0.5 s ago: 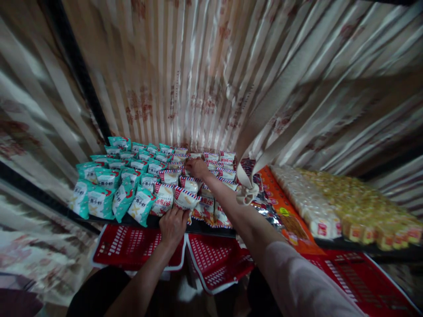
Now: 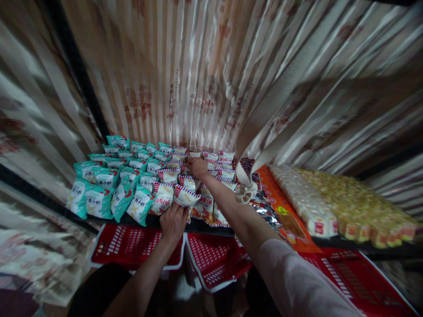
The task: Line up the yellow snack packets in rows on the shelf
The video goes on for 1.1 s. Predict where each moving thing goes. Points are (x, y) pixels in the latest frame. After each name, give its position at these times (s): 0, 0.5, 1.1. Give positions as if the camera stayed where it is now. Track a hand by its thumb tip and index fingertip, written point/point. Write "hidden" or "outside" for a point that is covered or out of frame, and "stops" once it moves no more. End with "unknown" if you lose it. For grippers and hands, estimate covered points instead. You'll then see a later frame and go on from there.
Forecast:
left hand: (187, 208)/(183, 213) (188, 213)/(183, 219) (194, 212)/(192, 216)
right hand: (186, 165)/(188, 165) (209, 177)/(204, 172) (206, 215)/(203, 201)

